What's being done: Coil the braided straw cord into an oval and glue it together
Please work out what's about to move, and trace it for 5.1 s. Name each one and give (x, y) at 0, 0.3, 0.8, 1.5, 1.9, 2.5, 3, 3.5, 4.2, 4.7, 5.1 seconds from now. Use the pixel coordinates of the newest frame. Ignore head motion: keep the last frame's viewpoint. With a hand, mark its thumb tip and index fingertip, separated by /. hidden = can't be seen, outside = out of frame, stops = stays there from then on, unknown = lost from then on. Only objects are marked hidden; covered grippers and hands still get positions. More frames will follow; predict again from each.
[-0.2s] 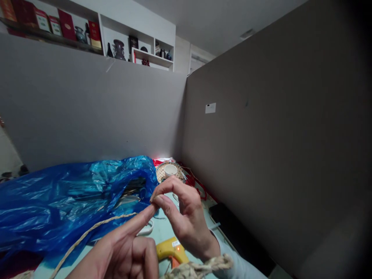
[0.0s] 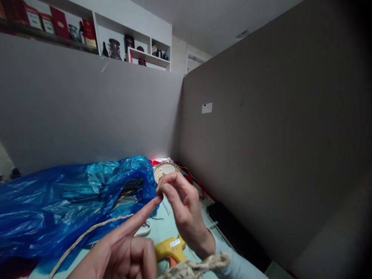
braided straw cord coil: hidden hidden (133, 214) (90, 231) (75, 244) (90, 222) (107, 230) (111, 255) (99, 269) (94, 272) (90, 274)
right hand: (165, 183)/(162, 194) (169, 175)/(167, 186) (151, 212)/(152, 199) (113, 259)/(115, 258) (122, 256)/(131, 262) (133, 261)/(131, 257) (140, 263)/(143, 262) (151, 250)/(150, 256) (151, 246)/(146, 252) (150, 247)/(145, 248) (147, 249)/(142, 259)

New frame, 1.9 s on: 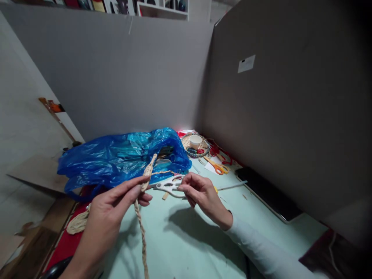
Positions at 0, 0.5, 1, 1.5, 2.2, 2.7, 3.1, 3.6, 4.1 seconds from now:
braided straw cord coil: (147, 174) (154, 161) (167, 167) (172, 183) (168, 188) (166, 188) (165, 188) (164, 177) (172, 181)
left hand: (142, 183)/(145, 177) (154, 168)/(154, 160) (167, 179)/(174, 168) (168, 184)/(172, 180) (161, 187)/(171, 167) unknown
right hand: (178, 186)/(183, 192) (189, 187)/(186, 186) (195, 188)/(197, 188) (202, 182)/(203, 184) (201, 180)/(199, 182) (199, 181)/(196, 181) (199, 181)/(197, 186) (195, 205)/(191, 205) (172, 241)/(172, 245)

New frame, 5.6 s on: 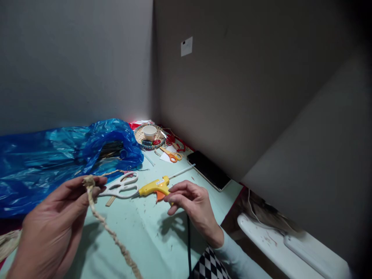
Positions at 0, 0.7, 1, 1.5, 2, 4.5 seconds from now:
braided straw cord coil: hidden (110, 188) (94, 185) (56, 184) (58, 183) hidden
right hand: (168, 196)/(171, 195) (184, 190)/(183, 189) (172, 217)/(169, 226) outside outside unknown

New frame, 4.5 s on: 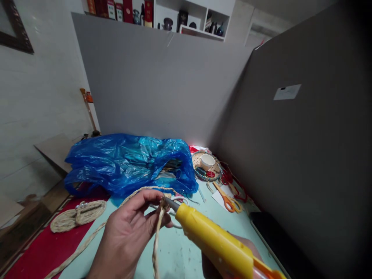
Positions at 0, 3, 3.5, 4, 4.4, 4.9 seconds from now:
braided straw cord coil: hidden (162, 210) (163, 210) (159, 206) (155, 200) (150, 192)

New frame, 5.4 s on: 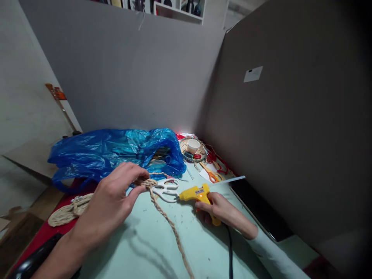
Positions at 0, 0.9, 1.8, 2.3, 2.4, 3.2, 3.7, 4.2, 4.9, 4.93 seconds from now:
braided straw cord coil: (146, 184) (159, 214) (168, 233) (170, 244) (171, 242) (175, 216) (178, 202) (177, 193) (172, 191) (173, 191)
yellow hot glue gun: (199, 195) (207, 191) stops
left hand: (146, 182)/(148, 180) (159, 217)/(161, 218) (159, 253)/(170, 235) (167, 257)/(176, 235) (169, 252)/(176, 227) (168, 213)/(176, 207) (175, 214)/(180, 193) (167, 201)/(179, 186) (164, 199)/(169, 180) (163, 198)/(166, 178)
right hand: (194, 202)/(203, 213) (184, 220)/(193, 234) (184, 238)/(185, 239) (176, 250)/(177, 243) (177, 248)/(179, 241) (177, 220)/(184, 217) (181, 208)/(187, 210) (186, 201)/(186, 204) (195, 219)/(188, 213) (198, 214)/(190, 210)

